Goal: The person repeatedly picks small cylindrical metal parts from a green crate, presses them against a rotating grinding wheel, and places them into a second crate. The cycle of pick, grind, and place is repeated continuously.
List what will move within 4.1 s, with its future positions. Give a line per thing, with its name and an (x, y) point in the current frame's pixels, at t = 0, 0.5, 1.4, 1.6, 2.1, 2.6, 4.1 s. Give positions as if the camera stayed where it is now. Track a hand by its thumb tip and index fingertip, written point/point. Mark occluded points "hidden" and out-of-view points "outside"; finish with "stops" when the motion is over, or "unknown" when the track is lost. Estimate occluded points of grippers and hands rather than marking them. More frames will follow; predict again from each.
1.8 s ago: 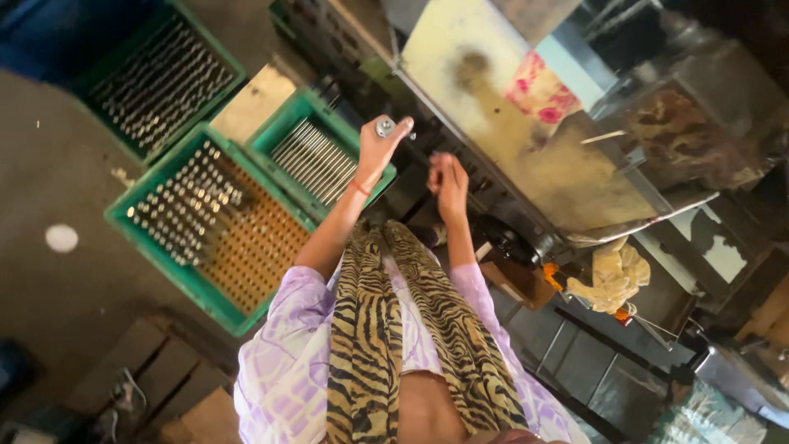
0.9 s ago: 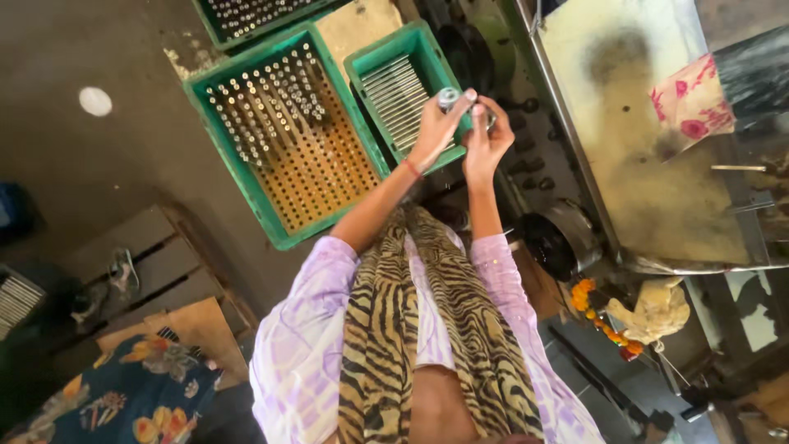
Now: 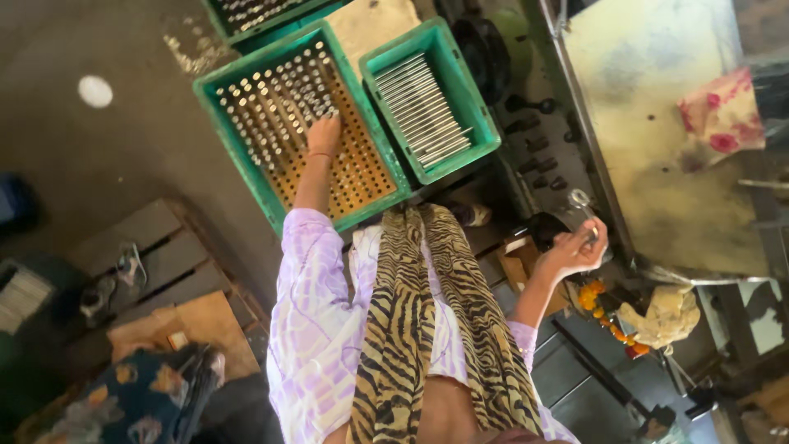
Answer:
steel rod: hidden hidden (331, 124) (384, 143) (533, 193) (522, 242) (522, 266)
metal ring clamp with screw handle: (583, 205) (547, 198) (546, 219) (531, 198) (544, 201) (524, 241) (567, 260)
left hand: (338, 114)/(340, 113) (335, 119)/(335, 113) (326, 103)/(316, 102) (373, 103)/(385, 109) (529, 210)/(548, 182) (518, 252)/(542, 236) (574, 264)/(570, 255)
right hand: (589, 219)/(591, 218) (554, 215)/(558, 211) (547, 233)/(554, 230) (538, 216)/(541, 210) (555, 224)/(556, 214) (543, 237)/(533, 235) (562, 305)/(561, 295)

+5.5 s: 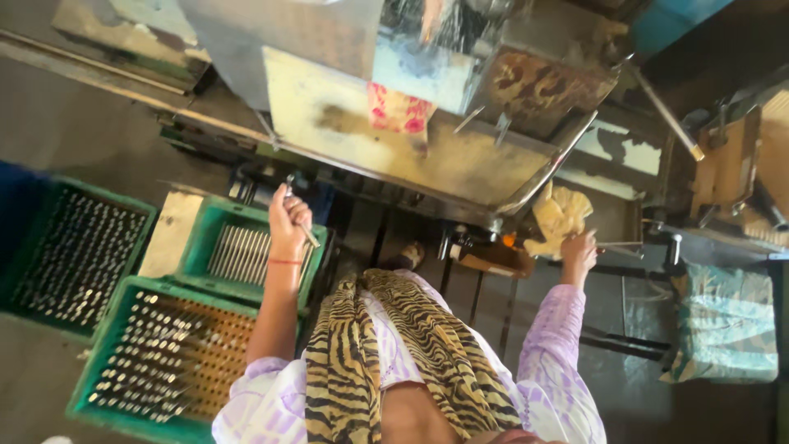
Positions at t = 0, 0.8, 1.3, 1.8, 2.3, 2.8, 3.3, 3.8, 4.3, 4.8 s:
steel rod: (302, 226) (464, 14) (465, 3) outside outside outside outside outside outside outside
metal ring clamp with screw handle: (290, 185) hidden hidden hidden hidden outside outside outside outside outside
long steel machine lever: (666, 113) (684, 86) (672, 69) (670, 71) (667, 78) (669, 75) (668, 75) (663, 84) (670, 85) (671, 98)
left hand: (281, 184)/(283, 204) outside outside outside outside outside outside outside outside outside
right hand: (571, 225)/(597, 221) (727, 116)/(725, 135) (715, 79)/(703, 109) (717, 80)/(706, 108) (709, 89)/(697, 113) (718, 84)/(707, 103) (721, 83)/(707, 103) (703, 93)/(696, 114) (692, 121)/(704, 119) (553, 229)/(547, 228)

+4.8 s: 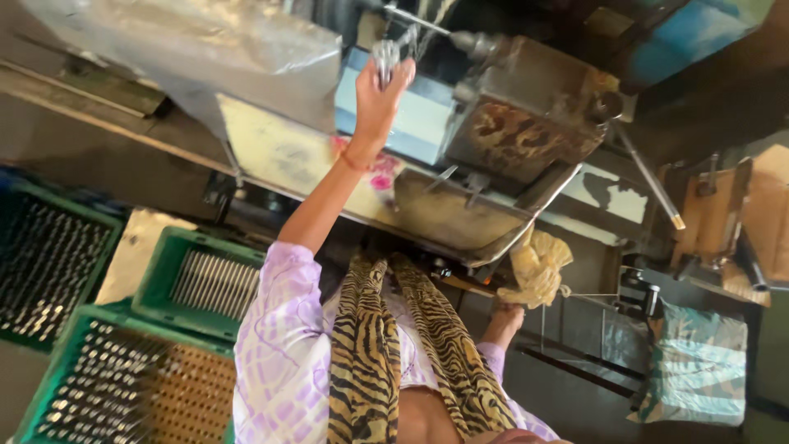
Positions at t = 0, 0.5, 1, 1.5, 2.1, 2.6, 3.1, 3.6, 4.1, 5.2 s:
steel rod: (386, 62) (253, 236) (170, 321) (149, 337) (217, 341) stops
steel rod: hidden hidden hidden hidden hidden hidden hidden (171, 424) (219, 402) outside
metal ring clamp with screw handle: (386, 53) (254, 236) (179, 318) (148, 342) (239, 321) (299, 344) (291, 359) (242, 366) (241, 388) (239, 390)
left hand: (405, 63)/(400, 66) (271, 238)/(251, 236) (180, 305)/(182, 324) (147, 326)/(164, 334) (217, 363)/(219, 354) (118, 387)/(126, 386) (114, 390)/(111, 395) (141, 394)/(154, 374) (238, 407)/(226, 392) (234, 414)/(234, 412)
right hand: (516, 297)/(511, 294) (401, 274)/(401, 263) (210, 296)/(209, 306) (161, 342)/(165, 330) (260, 333)/(265, 320) (312, 355)/(316, 347) (303, 370)/(308, 360) (261, 377)/(263, 363) (275, 386)/(269, 377) (285, 377)/(287, 374)

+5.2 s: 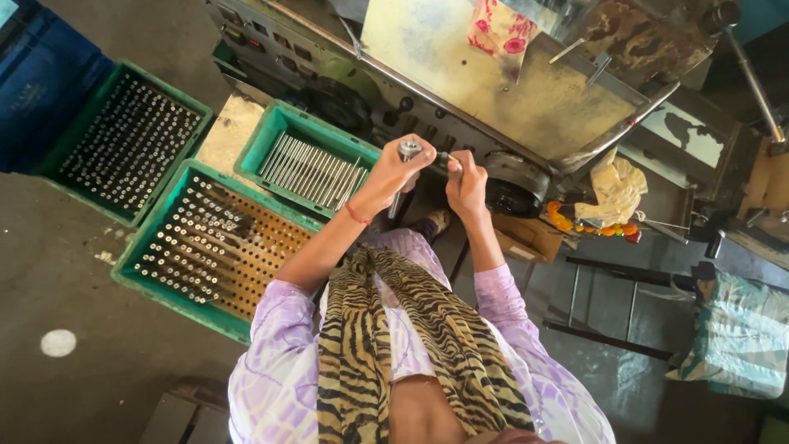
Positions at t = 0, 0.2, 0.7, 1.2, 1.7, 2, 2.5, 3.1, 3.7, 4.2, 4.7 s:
steel rod: (398, 191) (396, 198) (420, 177) (408, 206) (411, 201) (417, 198) (369, 135) outside outside outside outside
metal ring clamp with screw handle: (420, 152) (419, 156) (432, 175) (442, 177) (440, 171) (439, 170) (374, 121) hidden hidden hidden hidden
long steel machine lever: (756, 86) (756, 86) (756, 86) (756, 86) (756, 86) (756, 86) (756, 86) (788, 27) (779, 40) (781, 34) (783, 30)
left hand: (432, 151)/(428, 154) (429, 153)/(415, 164) (449, 180)/(439, 182) (450, 181)/(446, 181) (452, 170)/(443, 175) (448, 170)/(445, 170) (387, 129)/(374, 119) outside outside outside outside
right hand: (451, 158)/(451, 158) (443, 167)/(451, 164) (453, 191)/(461, 185) (456, 213)/(454, 214) (469, 196)/(458, 200) (463, 195)/(459, 198) (533, 133)/(541, 142) outside outside stops

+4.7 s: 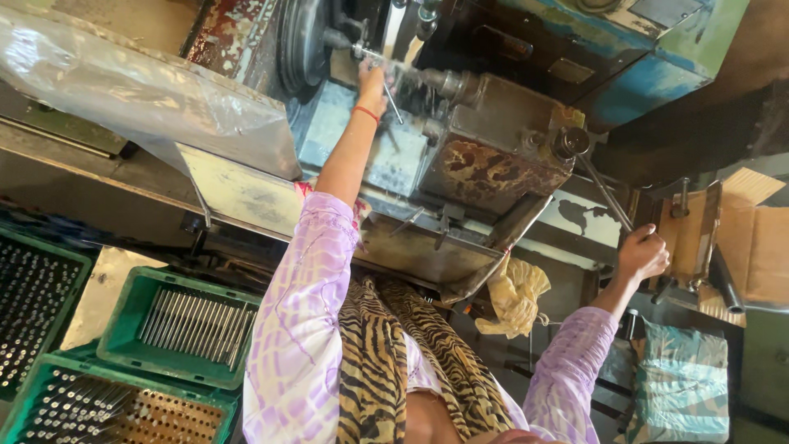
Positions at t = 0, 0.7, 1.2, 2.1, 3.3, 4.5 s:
steel rod: (391, 63) (399, 66) (389, 73) (378, 62) (186, 315) (86, 427)
steel rod: (391, 100) (411, 66) (398, 68) (388, 57) (315, 161) hidden
metal ring clamp with screw handle: (359, 49) (377, 38) (363, 53) (342, 51) (193, 305) (97, 419)
metal ring clamp with screw handle: hidden (390, 40) (373, 51) (358, 45) hidden hidden
long steel machine lever: (608, 197) (608, 194) (610, 194) (610, 193) (600, 234) (600, 234)
left hand: (387, 50)/(376, 40) (412, 38)/(393, 27) (398, 48)/(377, 40) (383, 38)/(355, 30) (205, 308)/(193, 312) (101, 408)/(118, 408)
right hand: (654, 220)/(644, 237) (660, 218)/(646, 235) (660, 218)/(646, 234) (650, 222)/(643, 235) (442, 350)/(437, 341) (98, 433)/(102, 418)

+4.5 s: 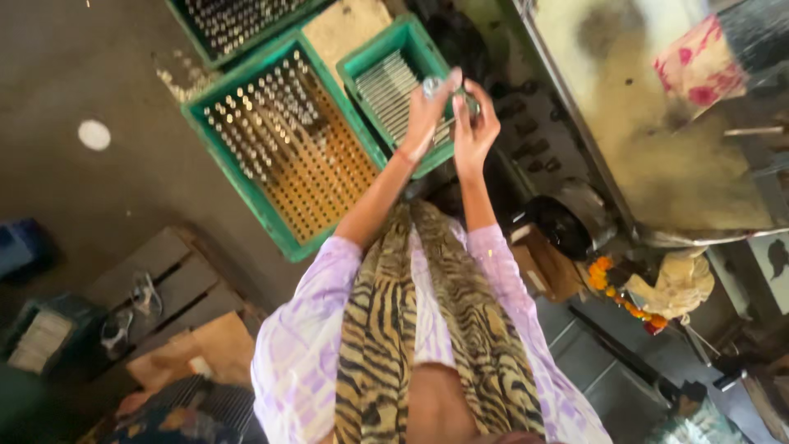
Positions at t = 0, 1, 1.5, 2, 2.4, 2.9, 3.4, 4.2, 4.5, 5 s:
steel rod: (432, 89) (429, 116) (429, 116) hidden hidden hidden hidden hidden hidden hidden
steel rod: hidden hidden (318, 122) (455, 161) (478, 178) (467, 184) (502, 174) (487, 198) (466, 196) (388, 147)
metal ring clamp with screw handle: (440, 90) (528, 150) (492, 143) (483, 131) (485, 178) (509, 162) (513, 178) (528, 183) (504, 180) (388, 112)
left hand: (453, 83)/(450, 96) (286, 123)/(284, 120) (307, 99)/(306, 99) (482, 142)/(487, 120) (484, 189)/(489, 169) (521, 168)/(513, 166) (527, 192)/(520, 179) (541, 188)/(532, 184) (512, 181)/(507, 179) (388, 104)/(385, 121)
right hand: (459, 96)/(464, 87) (538, 163)/(542, 160) (505, 154)/(509, 149) (504, 151)/(504, 142) (510, 167)/(496, 187) (524, 180)/(528, 178) (523, 206)/(531, 196) (533, 219)/(526, 217) (499, 213)/(501, 219) (566, 221)/(555, 224)

